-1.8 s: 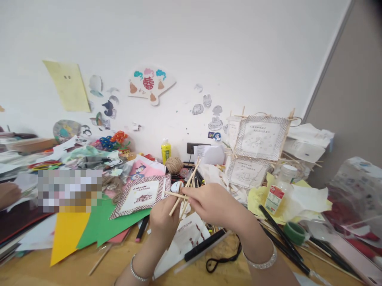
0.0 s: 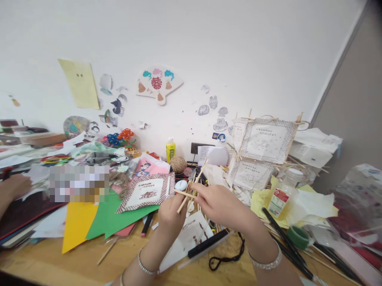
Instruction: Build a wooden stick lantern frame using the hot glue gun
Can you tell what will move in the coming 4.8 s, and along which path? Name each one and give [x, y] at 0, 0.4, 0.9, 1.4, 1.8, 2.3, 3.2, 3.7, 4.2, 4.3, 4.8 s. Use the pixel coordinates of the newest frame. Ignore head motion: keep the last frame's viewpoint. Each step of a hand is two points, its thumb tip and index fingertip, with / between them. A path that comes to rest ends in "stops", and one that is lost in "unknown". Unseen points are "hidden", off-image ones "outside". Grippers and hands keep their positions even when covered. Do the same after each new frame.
left hand: [186, 198]/[188, 198] [187, 199]/[189, 199] [187, 199]/[189, 199] [186, 199]/[189, 200] [186, 199]/[189, 199] [186, 199]/[189, 200] [186, 200]/[189, 207] [187, 200]/[191, 204] [186, 199]/[189, 199] stops
right hand: [197, 196]/[191, 194] [194, 194]/[193, 197] [191, 191]/[195, 198] [193, 191]/[195, 197] [194, 189]/[193, 196] [193, 191]/[192, 198] [195, 193]/[195, 202] [195, 191]/[194, 198] [191, 189]/[189, 195] stops

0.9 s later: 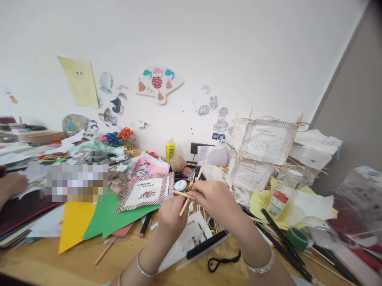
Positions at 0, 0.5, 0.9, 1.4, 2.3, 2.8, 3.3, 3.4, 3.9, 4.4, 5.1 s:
left hand: [186, 200]/[189, 199] [186, 199]/[189, 201] [185, 199]/[188, 199] [186, 200]/[189, 201] [185, 201]/[189, 208] [186, 200]/[190, 204] [186, 200]/[189, 200] stops
right hand: [190, 191]/[194, 198] [193, 191]/[194, 198] [193, 189]/[193, 196] [193, 192]/[192, 198] [195, 194]/[195, 202] [195, 191]/[193, 199] [190, 189]/[188, 195] [190, 190]/[189, 197] [192, 188]/[190, 196] [193, 190]/[191, 196] [197, 199]/[194, 190]

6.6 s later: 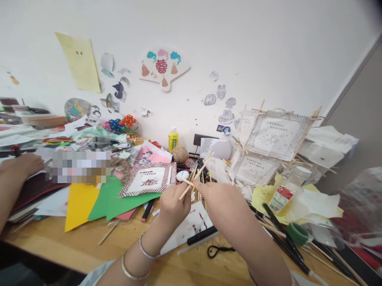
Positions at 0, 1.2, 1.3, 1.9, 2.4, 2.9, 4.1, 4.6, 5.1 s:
wooden stick lantern frame: [192, 184] [193, 186] [194, 187] [192, 185] [190, 187] [191, 187] [211, 190] [185, 170] [195, 184]
left hand: [189, 188]/[191, 190] [184, 183]/[184, 178] [187, 184]/[186, 178] [187, 184]/[192, 172] [187, 182]/[193, 186] [186, 183]/[192, 181] unknown
right hand: [209, 195]/[195, 185] [207, 184]/[204, 191] [206, 185]/[205, 194] [205, 185]/[205, 196] [202, 191]/[200, 197] [205, 191]/[205, 199] [281, 216]/[270, 206] [250, 182]/[245, 179] [240, 188]/[231, 189]

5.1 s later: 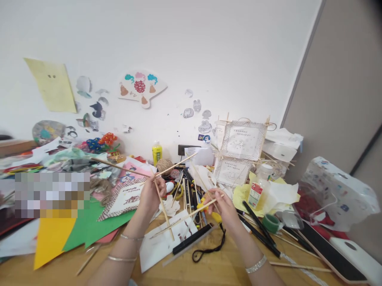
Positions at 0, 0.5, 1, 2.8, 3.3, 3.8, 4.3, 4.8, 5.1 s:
wooden stick lantern frame: [176, 195] [182, 191] [183, 194] [151, 181] [148, 177] [160, 180] [166, 184] [172, 188] [169, 198]
single wooden stick: hidden hidden hidden hidden hidden [201, 169] [217, 159] [199, 164] [196, 166]
right hand: [215, 191]/[210, 193] [223, 189]/[220, 195] [222, 190]/[220, 197] [200, 195]/[197, 195] [182, 198]/[181, 199] [203, 173]/[202, 177] [220, 174]/[220, 169] [208, 172]/[200, 166] [207, 173]/[198, 168]

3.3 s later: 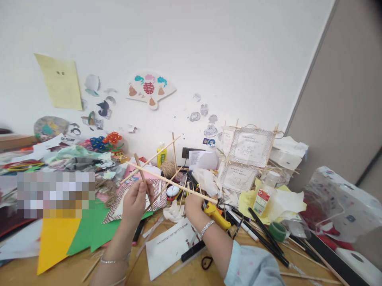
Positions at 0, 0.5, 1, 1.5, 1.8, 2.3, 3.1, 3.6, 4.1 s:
wooden stick lantern frame: [160, 179] [172, 182] [177, 187] [182, 191] [181, 202] [176, 206] [176, 220] [174, 227] [175, 226]
single wooden stick: hidden [209, 172] [228, 164] [208, 168] [206, 169] [199, 171] [199, 170] [202, 176] [204, 176]
left hand: [147, 183]/[152, 185] [156, 185]/[160, 189] [165, 189]/[169, 196] [168, 193]/[167, 205] [166, 195]/[168, 210] [179, 182]/[177, 186] [186, 170]/[188, 174] [184, 181]/[190, 170] [184, 170]/[192, 173]
right hand: [187, 202]/[186, 203] [211, 177]/[210, 181] [232, 179]/[230, 174] [217, 176]/[209, 170] [217, 177]/[208, 172] [211, 176]/[201, 173] [217, 176]/[207, 174] [217, 180]/[210, 179] [219, 180]/[212, 178]

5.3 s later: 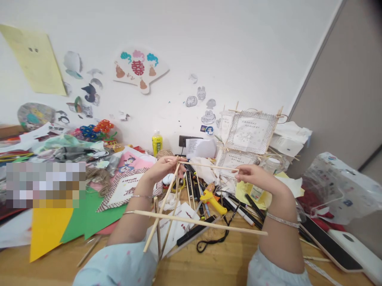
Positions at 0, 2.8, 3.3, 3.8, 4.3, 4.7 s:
single wooden stick: [204, 165] [198, 156] [191, 157] [193, 157] [196, 156] [196, 157]
yellow hot glue gun: [212, 202] hidden [231, 163] [218, 156] [209, 159] [209, 158]
left hand: [178, 160]/[187, 163] [176, 156]/[184, 154] [179, 158]/[186, 154] [179, 155]/[188, 158] stops

